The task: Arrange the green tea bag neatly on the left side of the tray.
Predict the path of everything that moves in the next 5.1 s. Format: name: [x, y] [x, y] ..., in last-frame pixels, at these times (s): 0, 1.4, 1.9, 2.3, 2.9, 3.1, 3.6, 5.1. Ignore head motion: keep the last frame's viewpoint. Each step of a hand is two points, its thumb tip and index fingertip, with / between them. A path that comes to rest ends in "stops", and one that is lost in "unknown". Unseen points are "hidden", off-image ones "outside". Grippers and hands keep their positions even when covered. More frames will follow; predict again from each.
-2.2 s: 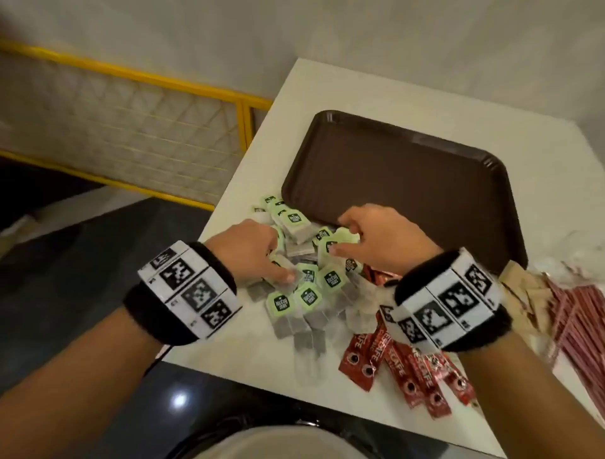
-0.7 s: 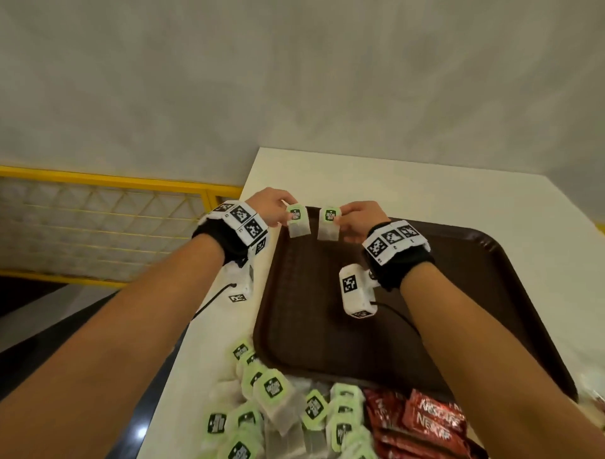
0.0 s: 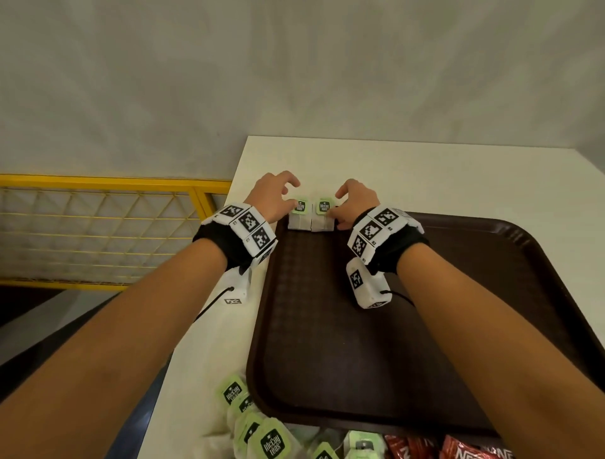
bunch of green tea bags: hidden hidden hidden outside [281, 452] [281, 455] outside outside
left hand: [298, 202]/[298, 186] [299, 220]/[294, 204] [315, 286]/[305, 267] [283, 438]/[238, 422] outside/[280, 458] outside/[282, 458] [251, 441]/[293, 426] [195, 440]/[217, 434]
right hand: [325, 214]/[336, 199] [324, 227]/[333, 212] [312, 276]/[316, 267] outside/[307, 448] outside/[301, 449] outside/[286, 456] outside outside

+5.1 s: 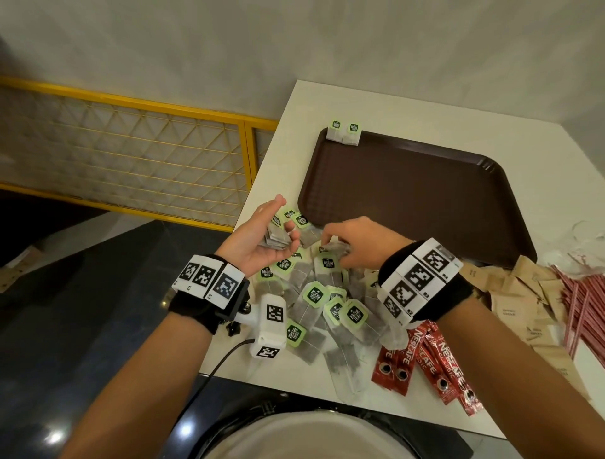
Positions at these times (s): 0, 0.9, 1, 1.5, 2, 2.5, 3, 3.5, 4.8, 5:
bunch of green tea bags: [277, 236] [299, 228] [288, 223] [254, 221] [245, 226] [243, 228] [261, 236] [318, 234] [307, 190] [305, 187]
left hand: [282, 196]/[289, 205] [297, 190]/[319, 203] [288, 192]/[299, 201] [254, 189]/[259, 197] [244, 192]/[252, 199] [244, 195]/[250, 202] [263, 202]/[266, 209] [318, 180]/[351, 205] [304, 156]/[334, 168] [300, 162]/[328, 160]
right hand: [335, 261]/[321, 245] [290, 229]/[293, 218] [303, 225]/[305, 205] [274, 309]/[279, 256] [294, 268]/[294, 235] [317, 306]/[308, 281] [317, 307]/[329, 291] [317, 220]/[318, 210] [325, 182]/[329, 177] [326, 174]/[323, 171]

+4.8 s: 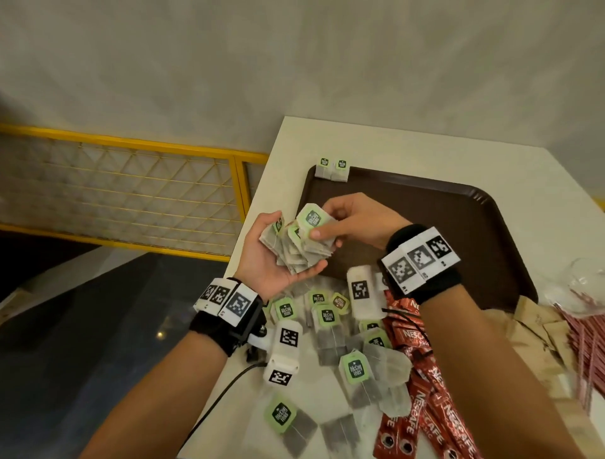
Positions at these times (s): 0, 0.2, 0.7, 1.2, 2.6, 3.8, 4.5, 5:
bunch of green tea bags: [294, 246] [292, 241] [301, 238] [305, 241] [283, 195] [290, 200] stops
green tea bag: [315, 225] [322, 212] [327, 213] [334, 209] [332, 166] [341, 174] stops
left hand: [289, 213]/[322, 221] [286, 216]/[315, 211] [294, 209]/[313, 204] [307, 225]/[307, 210] [288, 180]/[283, 169] [296, 183]/[292, 174] stops
right hand: [313, 235]/[317, 229] [314, 225]/[311, 221] [321, 227]/[316, 221] [330, 206]/[333, 211] [325, 165]/[337, 159] [344, 175]/[348, 171] [333, 184]/[350, 173] [329, 182]/[344, 182]

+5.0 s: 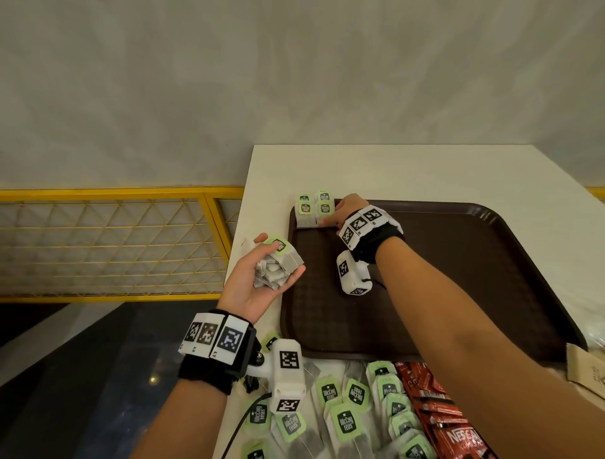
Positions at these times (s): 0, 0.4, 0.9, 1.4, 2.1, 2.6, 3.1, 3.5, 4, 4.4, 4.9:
bunch of green tea bags: [276, 264] [282, 253] [281, 259] [257, 264] [256, 266] [256, 267] [256, 266] [259, 267] [264, 259] [281, 260] [286, 265]
green tea bag: hidden [295, 240] [306, 231] [322, 211] [314, 222] [334, 213] [327, 221] [326, 220] [326, 218] stops
left hand: [280, 243]/[273, 232] [282, 229]/[284, 222] [295, 243]/[300, 235] [270, 243]/[263, 235] [265, 242]/[257, 237] [265, 242]/[258, 239] [264, 241]/[257, 239] [268, 240]/[262, 239] [255, 222]/[267, 231] [279, 238]/[289, 226] [280, 227]/[297, 231]
right hand: [316, 224]/[332, 221] [287, 222]/[291, 223] [304, 233]/[298, 232] [314, 213]/[324, 213] [305, 227]/[314, 223] [329, 213]/[336, 213] [321, 222]/[337, 221] [319, 225]/[334, 224] [304, 202]/[315, 199] [289, 252]/[289, 239] [296, 243]/[303, 243]

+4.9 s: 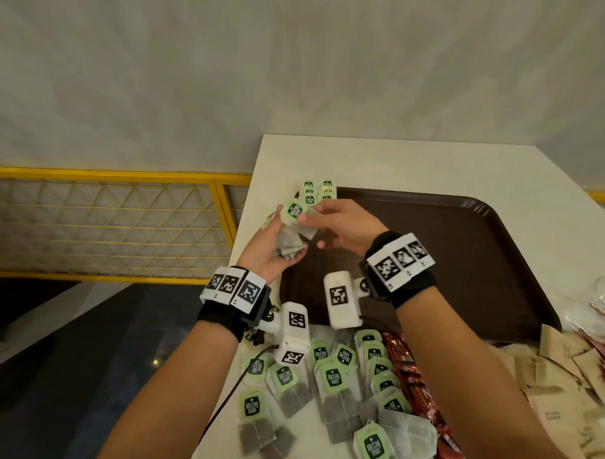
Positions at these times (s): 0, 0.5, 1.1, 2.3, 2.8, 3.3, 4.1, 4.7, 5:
bunch of green tea bags: [287, 240] [276, 236] [288, 232] [251, 242] [268, 233] [281, 223] [277, 226] [288, 208] [285, 205]
green tea bag: [299, 217] [315, 193] [314, 195] [321, 206] [335, 205] [331, 212] [326, 218] stops
green tea bag: hidden hidden [290, 196] [305, 210] [306, 211] [306, 211] [306, 211] [307, 215] [305, 216]
left hand: [284, 205]/[299, 210] [288, 207]/[284, 200] [298, 202]/[303, 197] [261, 215]/[258, 213] [283, 213]/[278, 209] [298, 212]/[293, 207] [289, 234]/[289, 221] [299, 226]/[299, 212] [301, 223]/[288, 201]
right hand: [297, 218]/[304, 220] [311, 193]/[326, 197] [306, 194]/[303, 197] [308, 207]/[324, 204] [333, 201]/[339, 204] [327, 216]/[338, 208] [325, 229]/[334, 223] [314, 230]/[329, 225] [318, 230]/[329, 222]

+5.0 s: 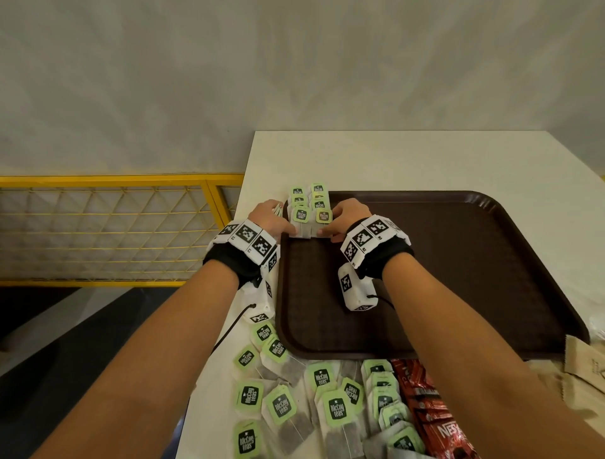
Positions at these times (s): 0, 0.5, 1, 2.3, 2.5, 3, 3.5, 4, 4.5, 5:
bunch of green tea bags: [279, 210] [286, 207] hidden [282, 227] [276, 230] [264, 219] [282, 219] [285, 215] [286, 210] hidden
green tea bag: hidden hidden hidden [309, 206] [315, 208] [308, 225] [325, 226] [323, 231] stops
green tea bag: hidden hidden hidden [295, 211] [301, 211] [296, 231] stops
left hand: [296, 229]/[282, 205] [301, 227]/[291, 218] [302, 218]/[298, 208] [298, 217]/[300, 206] [294, 219]/[295, 210] [287, 227]/[280, 222] [301, 239]/[287, 225] [302, 234]/[284, 213] [303, 230]/[287, 215] [283, 211]/[289, 214]
right hand: [315, 235]/[327, 225] [316, 231]/[326, 226] [319, 225]/[324, 222] [304, 207]/[302, 207] [309, 210]/[305, 207] [298, 230]/[313, 227] [323, 225]/[332, 223] [319, 229]/[332, 226] [325, 224]/[333, 224] [332, 201]/[326, 204]

